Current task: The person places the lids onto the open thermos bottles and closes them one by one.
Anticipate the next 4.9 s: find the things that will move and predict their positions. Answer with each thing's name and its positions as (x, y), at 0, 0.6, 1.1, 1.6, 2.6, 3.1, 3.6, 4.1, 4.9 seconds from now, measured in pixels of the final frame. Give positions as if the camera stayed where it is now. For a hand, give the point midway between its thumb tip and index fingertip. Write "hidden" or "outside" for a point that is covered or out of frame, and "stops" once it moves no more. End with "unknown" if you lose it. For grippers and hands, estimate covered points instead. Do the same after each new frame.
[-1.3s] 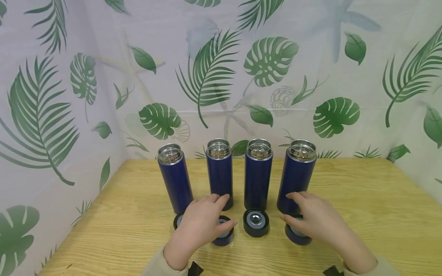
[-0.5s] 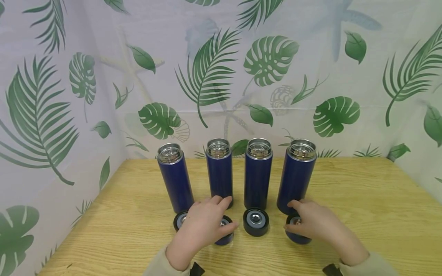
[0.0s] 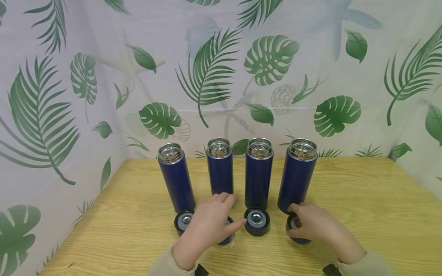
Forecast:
blue thermos lid: (298, 229) (298, 229) (298, 229) (304, 229) (333, 192) (350, 167) (355, 160) (361, 145) (343, 141)
left hand: (246, 203) (256, 194) (265, 190) (280, 182) (296, 165) (298, 159) (296, 163) (300, 161) (301, 162)
right hand: (287, 217) (289, 221) (290, 221) (294, 218) (320, 182) (339, 155) (350, 145) (366, 137) (345, 135)

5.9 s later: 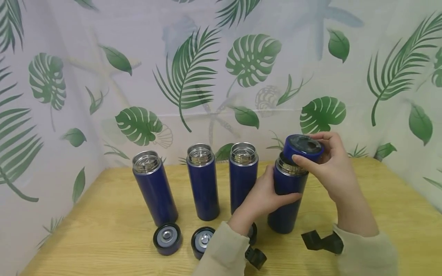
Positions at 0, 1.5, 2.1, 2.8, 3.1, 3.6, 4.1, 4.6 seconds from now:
blue thermos bottle: (287, 192) (287, 196) (286, 196) (287, 201) stops
blue thermos lid: (304, 150) (296, 158) (295, 159) (295, 163) stops
left hand: (292, 175) (293, 177) (293, 178) (296, 181) stops
right hand: (301, 146) (294, 155) (293, 158) (292, 156) (295, 159) (294, 156) (298, 159) (296, 159)

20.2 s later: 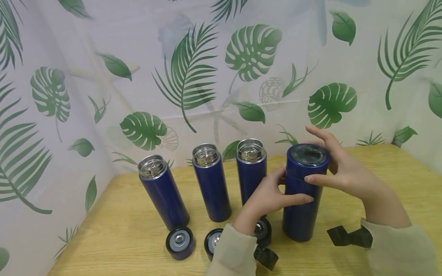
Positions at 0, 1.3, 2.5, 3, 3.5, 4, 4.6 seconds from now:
blue thermos bottle: (303, 198) (302, 196) (302, 195) (300, 188) (302, 183) (304, 179) (304, 179)
blue thermos lid: (307, 160) (306, 157) (307, 158) (304, 150) (307, 145) (308, 142) (309, 142)
left hand: (306, 178) (307, 179) (310, 177) (301, 181) (297, 181) (298, 182) (296, 176)
right hand: (307, 151) (297, 150) (300, 153) (301, 149) (307, 144) (309, 143) (312, 140)

